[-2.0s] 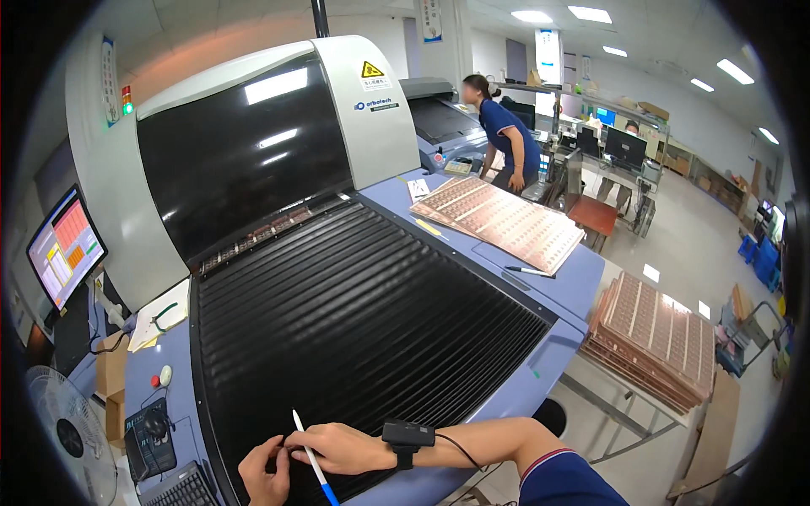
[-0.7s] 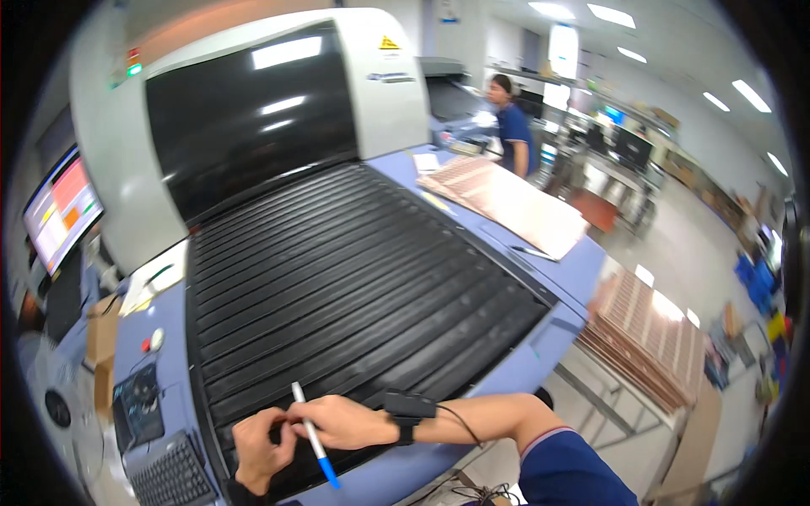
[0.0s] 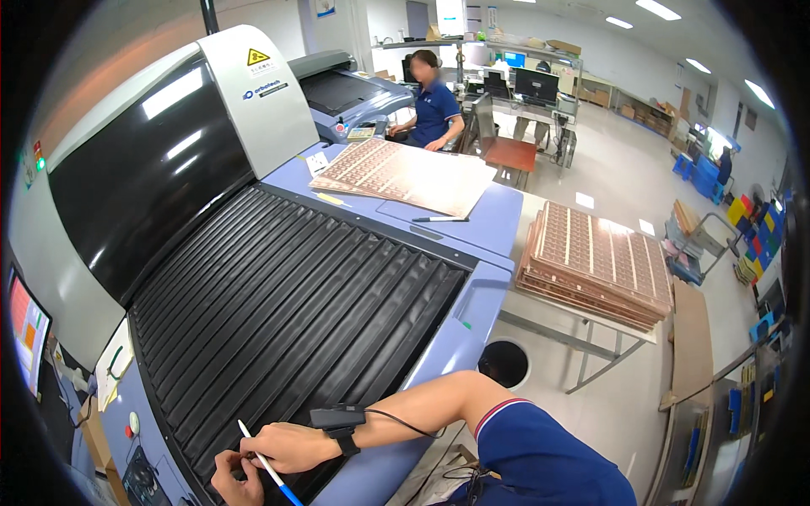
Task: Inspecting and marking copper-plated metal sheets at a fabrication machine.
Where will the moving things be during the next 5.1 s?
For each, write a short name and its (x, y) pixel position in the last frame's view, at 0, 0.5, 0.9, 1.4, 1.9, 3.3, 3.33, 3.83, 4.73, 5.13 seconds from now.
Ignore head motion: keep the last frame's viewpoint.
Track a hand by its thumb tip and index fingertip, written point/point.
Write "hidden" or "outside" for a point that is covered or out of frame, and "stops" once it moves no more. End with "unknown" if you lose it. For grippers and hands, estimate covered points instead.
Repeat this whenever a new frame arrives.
white marker pen with blue cap: (267, 467) (249, 457) (248, 451) (270, 468) (291, 454) (289, 455) (289, 456) (291, 448) (288, 364) (288, 349)
copper-plated patterned sheet: (172, 261) (172, 261) (172, 261) (172, 261) (172, 261) (172, 261) (172, 261) (172, 261) (248, 340) (235, 328)
left hand: (247, 459)/(237, 454) (239, 457)/(229, 451) (238, 454)/(228, 450) (244, 459)/(238, 455) (261, 447)/(252, 440) (263, 448)/(254, 444) (263, 449)/(254, 445) (260, 451)/(251, 445) (222, 441)/(198, 434) (173, 451)/(155, 441)
right hand: (256, 463)/(254, 455) (250, 466)/(250, 458) (250, 462)/(248, 454) (258, 463)/(258, 456) (273, 454)/(260, 445) (270, 453)/(262, 444) (270, 454)/(262, 445) (272, 447)/(260, 437) (276, 368)/(268, 347) (273, 347)/(268, 335)

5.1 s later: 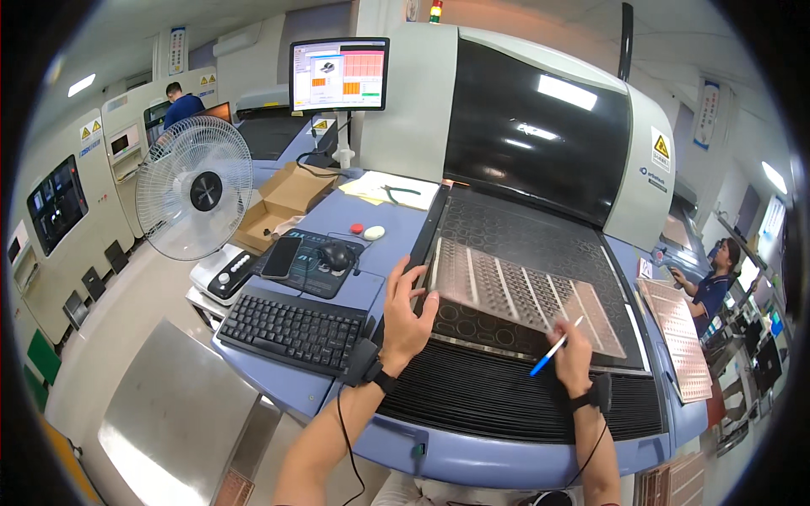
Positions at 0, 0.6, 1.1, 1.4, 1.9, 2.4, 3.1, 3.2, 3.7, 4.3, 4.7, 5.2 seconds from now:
white marker pen with blue cap: (557, 347) (567, 342) (535, 372) (534, 372) (521, 370) (580, 369) (572, 378) (572, 379) (566, 388) (561, 395) (553, 394) (548, 396)
left hand: (436, 294)/(427, 271) (461, 339)/(450, 303) (442, 346)/(430, 326) (424, 354)/(415, 322) (300, 342)/(289, 326) (534, 383)/(521, 343) (550, 412)/(545, 408) (550, 414)/(545, 408) (549, 429)/(547, 431) (529, 455)/(524, 454) (534, 451)/(531, 449) (537, 451)/(544, 417)
right hand: (552, 335)/(558, 326) (540, 332)/(518, 338) (521, 365)/(529, 348) (517, 363)/(526, 350) (512, 364)/(524, 345) (561, 348)/(548, 330) (574, 373)/(530, 366) (574, 373)/(528, 367) (571, 389)/(520, 389) (561, 407)/(512, 395) (563, 380)/(500, 371) (588, 382)/(517, 366)

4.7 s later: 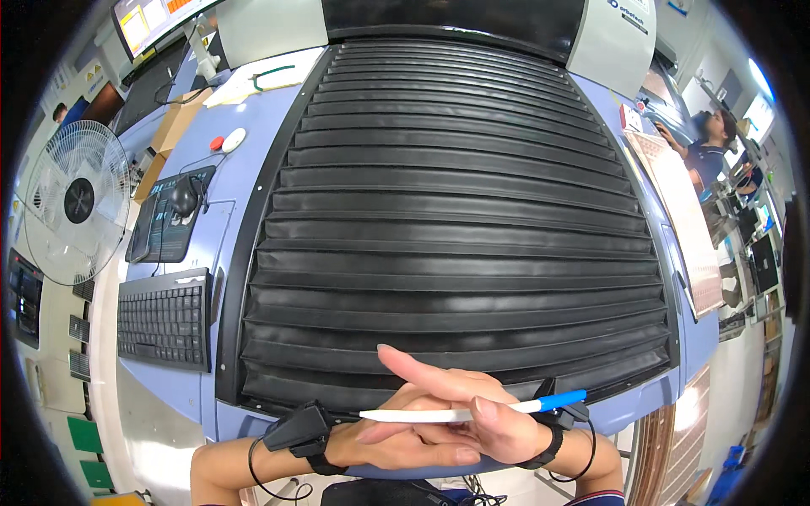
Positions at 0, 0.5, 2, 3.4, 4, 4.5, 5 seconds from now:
white marker pen with blue cap: (476, 412) (463, 422) (319, 306) (314, 305) (300, 311) (296, 317) (294, 322)
left hand: (470, 457)/(475, 434) (465, 474)/(491, 390) (354, 338)/(377, 370) (365, 365)/(383, 382) (362, 363)/(385, 385) (370, 387)/(387, 398) (379, 386)/(388, 400)
right hand: (490, 404)/(381, 347) (549, 417)/(419, 327) (487, 390)/(469, 273) (465, 398)/(439, 296) (555, 279)/(416, 311) (492, 407)/(460, 277) (462, 414)/(461, 284)

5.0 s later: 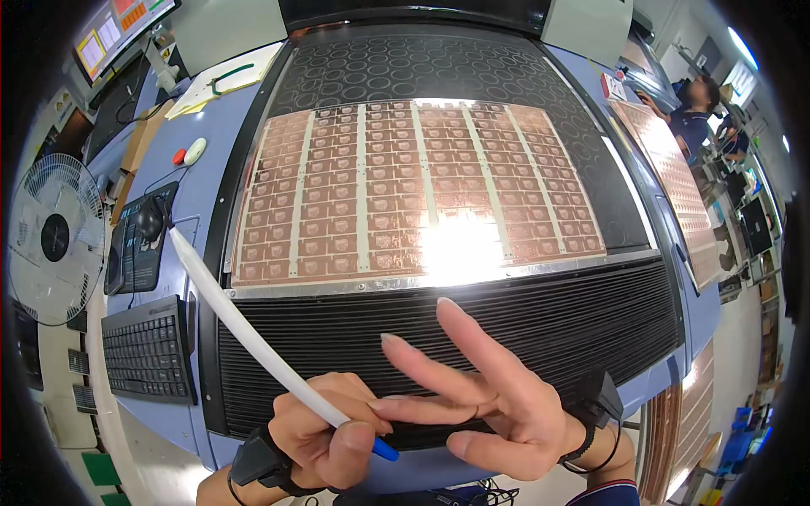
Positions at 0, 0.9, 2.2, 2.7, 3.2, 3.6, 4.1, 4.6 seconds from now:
white marker pen with blue cap: (266, 355) (272, 360) (275, 352) (244, 377) (266, 354) (269, 360) (268, 357) (261, 364)
left hand: (366, 418)/(379, 427) (377, 425)/(385, 429) (375, 419)/(381, 426) (341, 438)/(373, 426) (374, 416)/(390, 417) (373, 414)/(387, 414) (367, 417)/(383, 416) (355, 426)/(379, 418)
right hand: (462, 434)/(448, 294) (442, 425)/(461, 277) (438, 424)/(445, 295) (566, 267)/(461, 255) (552, 316)/(412, 363) (436, 437)/(421, 414) (427, 431)/(411, 404) (429, 424)/(394, 392)

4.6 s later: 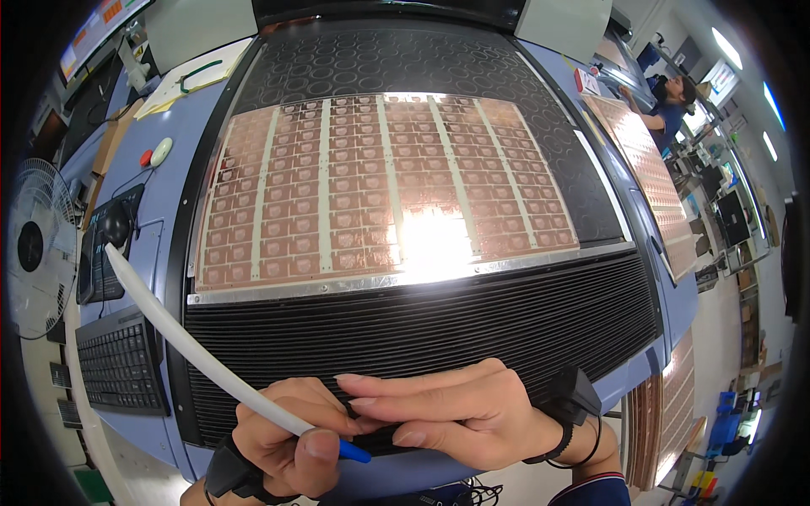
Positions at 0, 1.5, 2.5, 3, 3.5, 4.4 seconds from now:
white marker pen with blue cap: (221, 376) (338, 374) (485, 251) (494, 318) (620, 432) (506, 443)
copper-plated patterned sheet: (383, 182) (383, 182) (318, 178) (256, 186) (224, 487) (245, 431)
left hand: (319, 438)/(348, 426) (371, 402)/(375, 402) (214, 268)/(211, 242) (336, 400)/(298, 275) outside outside
right hand: (399, 431)/(360, 400) (413, 392)/(413, 296) (463, 264)/(476, 205) (449, 309)/(468, 263) (602, 427)/(581, 406) (443, 452)/(447, 444)

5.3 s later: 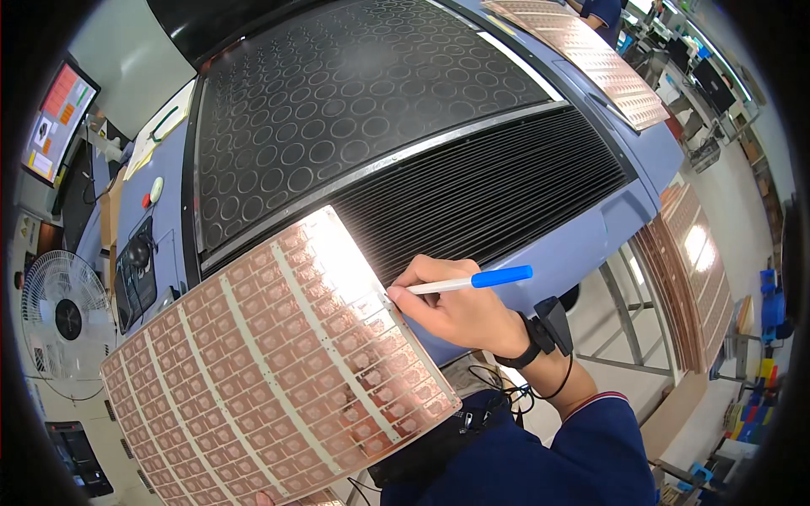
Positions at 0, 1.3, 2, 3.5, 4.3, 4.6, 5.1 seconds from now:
white marker pen with blue cap: (459, 283) (492, 266) (628, 232) (692, 351) (558, 354) (512, 370) (475, 157)
copper-plated patterned sheet: (272, 364) (262, 389) (276, 475) hidden hidden hidden hidden
copper-plated patterned sheet: (699, 259) (699, 259) hidden (685, 275) (565, 50) (572, 23) (341, 125)
left hand: (262, 491)/(221, 475) outside/(230, 498) (318, 481)/(322, 485) (249, 262)/(250, 242) (269, 270)/(265, 252) (256, 286)/(247, 266) (276, 246)/(265, 230)
right hand: (397, 295)/(406, 291) (423, 285)/(429, 287) (609, 218)/(587, 211) (697, 321)/(697, 318) (559, 253)/(553, 230) (469, 265)/(451, 253) (410, 146)/(396, 149)

